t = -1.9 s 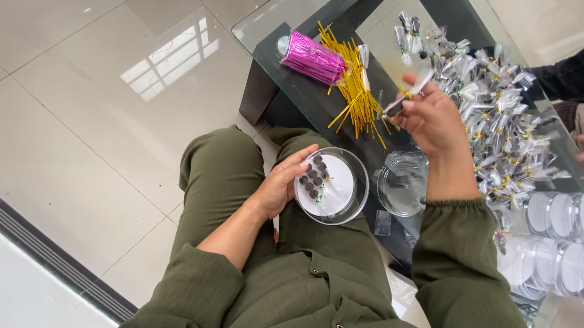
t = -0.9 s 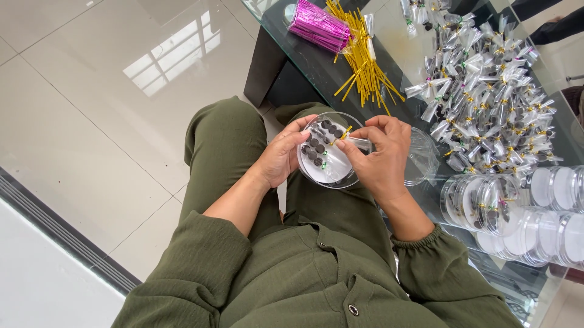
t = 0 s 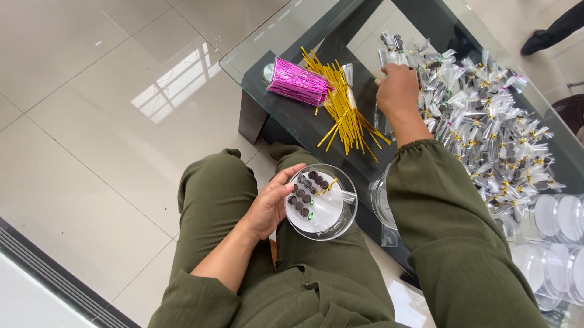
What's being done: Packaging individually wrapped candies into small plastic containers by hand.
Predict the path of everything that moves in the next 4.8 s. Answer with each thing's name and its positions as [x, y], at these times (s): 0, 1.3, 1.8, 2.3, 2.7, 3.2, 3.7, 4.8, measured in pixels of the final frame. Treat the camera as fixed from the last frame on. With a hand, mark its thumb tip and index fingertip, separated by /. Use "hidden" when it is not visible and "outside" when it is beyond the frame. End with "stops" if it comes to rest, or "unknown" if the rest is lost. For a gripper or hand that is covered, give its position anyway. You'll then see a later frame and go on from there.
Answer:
round clear plastic container: [320, 201] [317, 195] [318, 198] [314, 202] [319, 204] [318, 207] [316, 205] [315, 212]
wrapped dark candy with gold tie: [328, 187] [324, 183] [325, 185] [326, 189] [327, 192] [328, 193] [326, 190] [314, 183]
wrapped dark candy with green tie: [384, 69] [307, 228] [332, 209] [321, 223] [320, 217] [321, 219] [319, 216] [324, 226]
wrapped dark candy with gold tie: hidden hidden hidden hidden hidden [394, 52] [401, 75] [383, 205]
left hand: [292, 187]/[302, 167] [287, 184]/[295, 165] [289, 184]/[297, 163] [290, 184]/[300, 164] [292, 186]/[303, 166] [293, 189]/[305, 169] [288, 187]/[300, 166] [259, 211]/[262, 163]
right hand: [379, 82]/[383, 72] [311, 235]/[310, 231] [339, 209]/[332, 203] [324, 212]/[310, 220] [346, 146]/[340, 139] [396, 58]/[398, 39] [396, 86]/[401, 72] [398, 224]/[417, 219]

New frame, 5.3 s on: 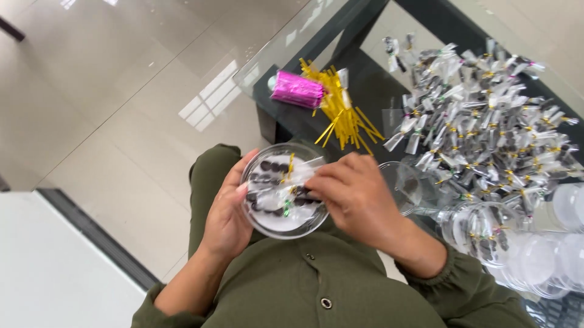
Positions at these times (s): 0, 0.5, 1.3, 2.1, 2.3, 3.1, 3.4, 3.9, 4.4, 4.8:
round clear plastic container: [287, 190] [298, 195] [284, 184] [285, 195] [282, 198] [285, 188] [288, 184] [289, 202] [290, 214] [289, 215]
wrapped dark candy with gold tie: [289, 169] [299, 172] [285, 160] [288, 170] [286, 174] [287, 165] [290, 162] [289, 182] [291, 192] hidden
wrapped dark candy with gold tie: [297, 190] [304, 196] [290, 185] [296, 198] [295, 207] [294, 194] [298, 191] [299, 211] [302, 222] [301, 225]
wrapped dark candy with green tie: hidden [395, 61] [391, 75] [279, 183] [274, 188] [281, 177] [283, 173] [283, 193] [291, 203] [290, 205]
wrapped dark candy with gold tie: hidden hidden hidden hidden hidden [388, 62] [393, 68] [316, 143] [287, 185] [281, 189]
left hand: [246, 184]/[257, 153] [260, 185]/[272, 156] [241, 178]/[253, 147] [245, 181]/[259, 153] [242, 183]/[256, 157] [248, 172]/[261, 153] [251, 169]/[261, 147] [255, 189]/[261, 166] [265, 197]/[271, 174] [263, 199]/[270, 175]
right hand: [312, 187]/[309, 181] [391, 69]/[394, 60] [391, 83]/[407, 44] [311, 190]/[305, 189] [308, 209]/[296, 199] [394, 78]/[392, 69] [391, 76]/[391, 58] [324, 160]/[320, 139] [293, 187]/[288, 183] [292, 187]/[281, 188]

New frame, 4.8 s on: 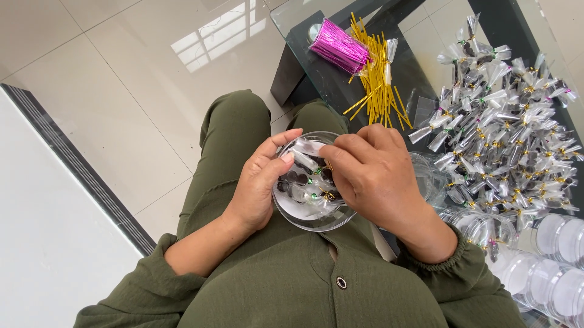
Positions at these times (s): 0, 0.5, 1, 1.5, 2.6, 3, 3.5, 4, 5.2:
round clear plastic container: [315, 181] [315, 182] [321, 168] [319, 161] [324, 171] [324, 172] [322, 179] [320, 177] [325, 158]
wrapped dark candy with gold tie: [326, 195] [325, 199] [328, 184] [326, 176] [331, 188] [333, 190] [331, 200] [328, 198] hidden
wrapped dark candy with green tie: [318, 170] [319, 173] [319, 159] [315, 153] [321, 166] [320, 168] [318, 176] [317, 173] hidden
wrapped dark candy with gold tie: [318, 150] [317, 152] [328, 145] [323, 139] [327, 147] [326, 149] [326, 157] [325, 154] hidden
wrapped dark candy with gold tie: hidden hidden [472, 53] [487, 58] [350, 157] [333, 160] [333, 166] [329, 163] [332, 143]
wrapped dark candy with gold tie: hidden hidden hidden hidden hidden [437, 129] [437, 129] [429, 130] [329, 167]
left hand: [292, 157]/[302, 133] [291, 156]/[302, 134] [295, 141]/[302, 120] [293, 136]/[299, 115] [294, 157]/[298, 126] [295, 158]/[300, 128] [299, 162]/[303, 134] [294, 158]/[300, 129] [291, 138]/[297, 115]
right hand: [331, 152]/[320, 150] [341, 154]/[325, 143] [449, 68]/[457, 63] [479, 67]/[492, 49] [378, 168]/[391, 170] [353, 172]/[355, 166] [351, 171]/[351, 170] [428, 124]/[433, 122] [323, 173]/[338, 175]

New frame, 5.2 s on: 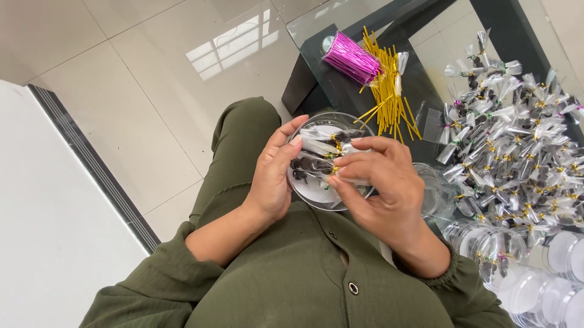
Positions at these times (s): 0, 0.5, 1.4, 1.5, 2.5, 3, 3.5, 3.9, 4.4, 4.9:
round clear plastic container: [331, 161] [316, 165] [320, 163] [322, 162] [333, 223] [341, 239] [317, 206] [291, 206] [318, 204] [328, 206]
wrapped dark candy with gold tie: [335, 169] [304, 166] [307, 161] [309, 160] [320, 221] hidden hidden hidden hidden hidden
wrapped dark candy with gold tie: hidden hidden [535, 82] [533, 85] [444, 254] [353, 295] [313, 228] [279, 220] [305, 217] [314, 220]
wrapped dark candy with pink tie: [457, 104] [457, 104] [457, 104] [457, 104] [457, 104] [457, 104] [457, 104] [457, 104] [453, 108] [459, 129]
left hand: [299, 140]/[306, 120] [295, 152]/[292, 122] [302, 148]/[300, 123] [303, 146]/[302, 120] [294, 208]/[304, 178] [302, 223]/[312, 190] [294, 197]/[294, 164] [269, 205]/[268, 163] [295, 193]/[296, 161] [296, 195]/[302, 164]
right hand: [329, 174]/[344, 176] [404, 131]/[401, 130] [533, 77]/[530, 72] [526, 86]/[525, 78] [435, 256]/[443, 246] [344, 298]/[361, 295] [309, 234]/[313, 232] [405, 171]/[399, 168] [445, 139]/[450, 129] [461, 139]/[462, 131]

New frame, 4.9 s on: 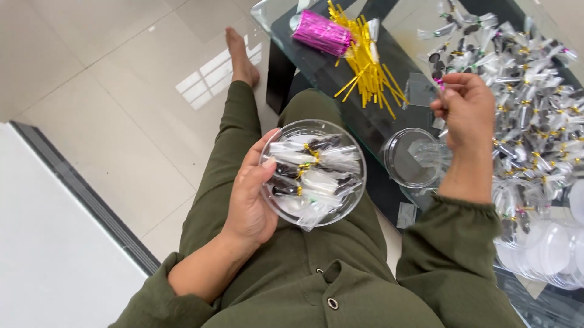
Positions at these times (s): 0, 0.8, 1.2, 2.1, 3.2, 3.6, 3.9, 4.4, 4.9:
round clear plastic container: [312, 172] [307, 167] [308, 169] [297, 167] [314, 175] [318, 170] [319, 169] [315, 174] [314, 174]
round clear plastic lid: [413, 158] [413, 158] [413, 158] [413, 158] [410, 154] [412, 152] [351, 192] [314, 173] [312, 174]
wrapped dark candy with gold tie: [299, 190] [300, 188] [297, 185] [288, 181] [299, 186] [304, 180] hidden hidden hidden
wrapped dark candy with pink tie: [441, 83] [374, 223] [324, 214] [305, 201] [318, 205] [323, 201] hidden hidden hidden
left hand: [273, 162]/[278, 134] [272, 159]/[269, 132] [274, 161]/[270, 133] [269, 162]/[261, 134] [283, 163]/[284, 139] [272, 151]/[287, 134] [272, 150]/[289, 135] [270, 156]/[287, 138] [264, 155]/[284, 137]
right hand: [444, 92]/[443, 82] [395, 225]/[371, 229] [341, 224]/[320, 219] [328, 217]/[306, 205] [383, 151]/[427, 139] [381, 160]/[428, 138] [328, 246]/[352, 168] [293, 227]/[299, 154] [285, 225]/[293, 155]

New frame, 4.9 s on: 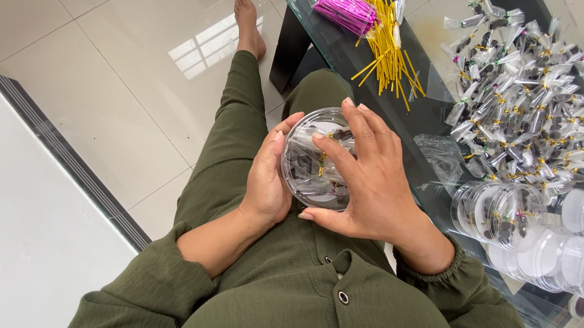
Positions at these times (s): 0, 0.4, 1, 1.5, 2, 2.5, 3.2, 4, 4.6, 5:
round clear plastic container: [330, 160] [331, 160] [329, 158] [323, 160] [355, 177] outside outside outside outside outside
round clear plastic lid: [334, 160] [332, 160] [331, 157] [325, 158] [359, 177] outside outside outside outside outside
wrapped dark candy with pink tie: hidden [336, 189] [333, 188] [344, 197] [353, 204] hidden hidden hidden hidden hidden
left hand: [280, 135]/[301, 117] [282, 134]/[300, 117] [280, 140]/[296, 119] [298, 155]/[290, 123] [333, 161]/[331, 126] [390, 161]/[399, 178] [375, 153]/[388, 165] [372, 153]/[387, 164] [340, 103]/[361, 28] [231, 145]/[208, 112]
right hand: [298, 212]/[315, 139] [302, 212]/[318, 140] [297, 208]/[317, 136] [332, 183]/[362, 118] [384, 195]/[383, 162] outside outside outside outside [426, 190]/[443, 157]

